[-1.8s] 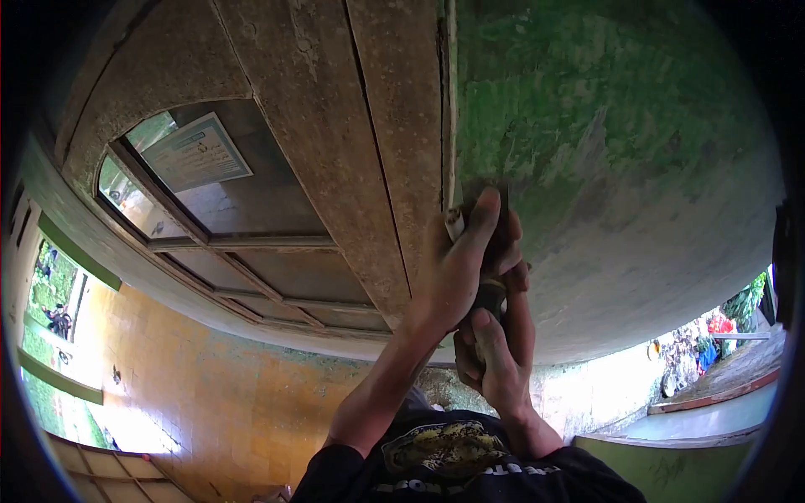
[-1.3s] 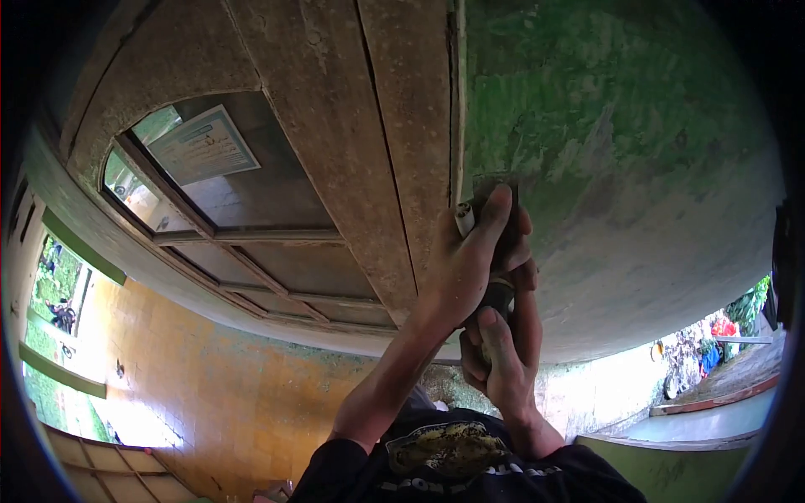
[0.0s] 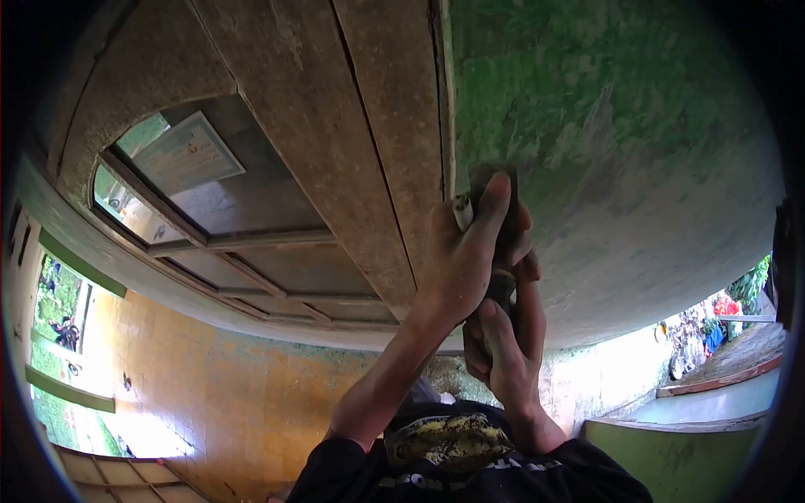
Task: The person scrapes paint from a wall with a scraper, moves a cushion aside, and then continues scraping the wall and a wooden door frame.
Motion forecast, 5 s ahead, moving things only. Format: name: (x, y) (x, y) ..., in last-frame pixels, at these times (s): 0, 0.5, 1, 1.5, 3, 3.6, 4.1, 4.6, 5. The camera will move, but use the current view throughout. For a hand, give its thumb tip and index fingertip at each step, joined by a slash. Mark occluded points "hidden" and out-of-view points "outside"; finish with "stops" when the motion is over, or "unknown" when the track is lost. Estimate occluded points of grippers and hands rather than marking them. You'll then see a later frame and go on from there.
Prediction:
metal paint scraper with dark handle: (499, 257) (500, 244) (486, 236) (475, 254) (480, 254) (468, 252) (468, 252) (471, 250) (480, 260)
white cigarette: (463, 211) (455, 196) (433, 186) (431, 210) (432, 222) (417, 216) (416, 213) (417, 211) (429, 227)
left hand: (501, 171)/(523, 221) (504, 155)/(522, 201) (482, 162)/(505, 208) (472, 174)/(495, 219) (475, 177)/(499, 210) (470, 170)/(489, 212) (470, 175)/(484, 210) (476, 178)/(487, 207) (481, 187)/(493, 219)
right hand: (490, 306)/(507, 247) (491, 299)/(501, 235) (482, 297)/(496, 228) (465, 309)/(484, 244) (476, 304)/(476, 247) (462, 303)/(467, 242) (460, 308)/(463, 248) (467, 306)/(463, 245) (472, 306)/(472, 250)

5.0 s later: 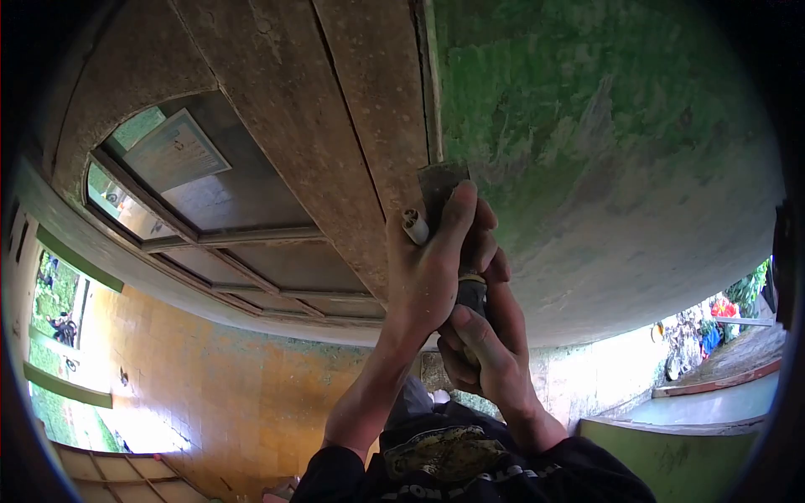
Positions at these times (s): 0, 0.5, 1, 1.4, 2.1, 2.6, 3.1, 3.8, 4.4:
metal paint scraper with dark handle: (468, 262) (476, 260) (497, 247) (499, 251) (497, 253) (497, 258) (492, 256) (484, 253) (473, 259)
white cigarette: (415, 226) (427, 222) (450, 206) (453, 206) (450, 201) (454, 210) (448, 204) (437, 193) (421, 188)
left hand: (469, 185)/(482, 219) (478, 174)/(494, 213) (505, 157)/(524, 208) (497, 159)/(526, 217) (499, 161)/(519, 214) (499, 164)/(518, 216) (498, 162)/(514, 212) (495, 163)/(509, 212) (486, 157)/(495, 204)
right hand: (459, 309)/(462, 250) (470, 301)/(477, 240) (489, 301)/(498, 233) (488, 308)/(498, 249) (485, 307)/(491, 249) (481, 308)/(487, 251) (481, 313)/(486, 251) (474, 311)/(480, 246) (456, 310)/(456, 255)

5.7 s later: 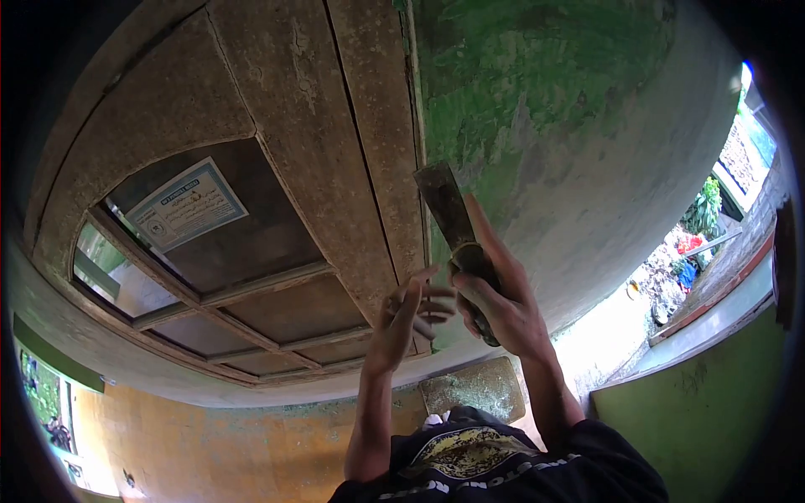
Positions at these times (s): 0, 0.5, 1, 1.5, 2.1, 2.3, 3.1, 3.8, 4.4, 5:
metal paint scraper with dark handle: (462, 246) (457, 240) (450, 239) (450, 237) (445, 222) (449, 240) (444, 224) (452, 234) (453, 235) (451, 228)
white cigarette: (423, 329) (418, 282) (412, 217) (412, 215) (400, 194) (408, 215) (401, 197) (410, 204) (411, 209) (408, 200)
left hand: (416, 282)/(431, 272) (440, 182)/(468, 181) (437, 181)/(459, 197) (435, 173)/(458, 197) (433, 166)/(454, 193) (435, 178)/(455, 204) (432, 169)/(453, 195) (438, 173)/(460, 203) stops
right hand: (465, 280)/(473, 205) (460, 271)/(465, 203) (453, 272)/(452, 215) (451, 265)/(450, 211) (447, 259)/(451, 200) (447, 269)/(446, 216) (444, 265)/(443, 210) stops

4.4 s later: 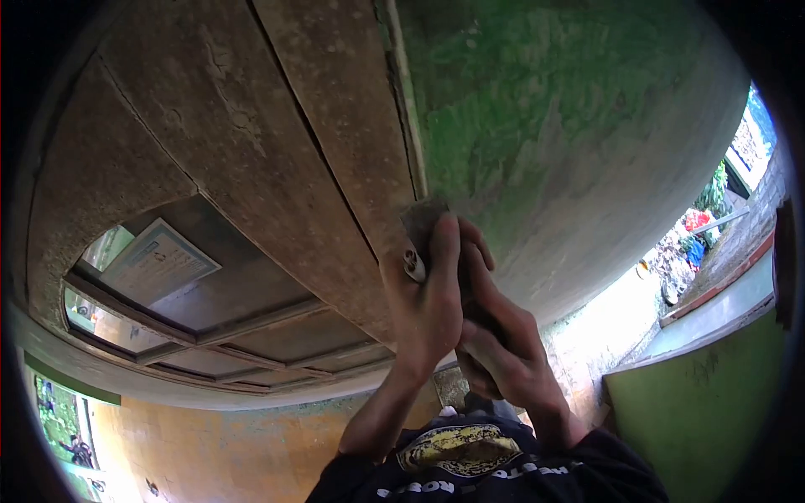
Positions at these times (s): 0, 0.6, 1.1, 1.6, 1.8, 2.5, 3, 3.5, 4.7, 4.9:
white cigarette: (414, 264) (410, 249) (409, 255) (414, 256) (420, 255) (414, 250) (408, 253) (411, 250) (397, 233) (403, 237)
left hand: (447, 204)/(475, 239) (447, 210)/(472, 242) (445, 203)/(471, 236) (452, 210)/(477, 241) (454, 209)/(479, 241) (453, 206)/(479, 238) (445, 194)/(472, 229) stops

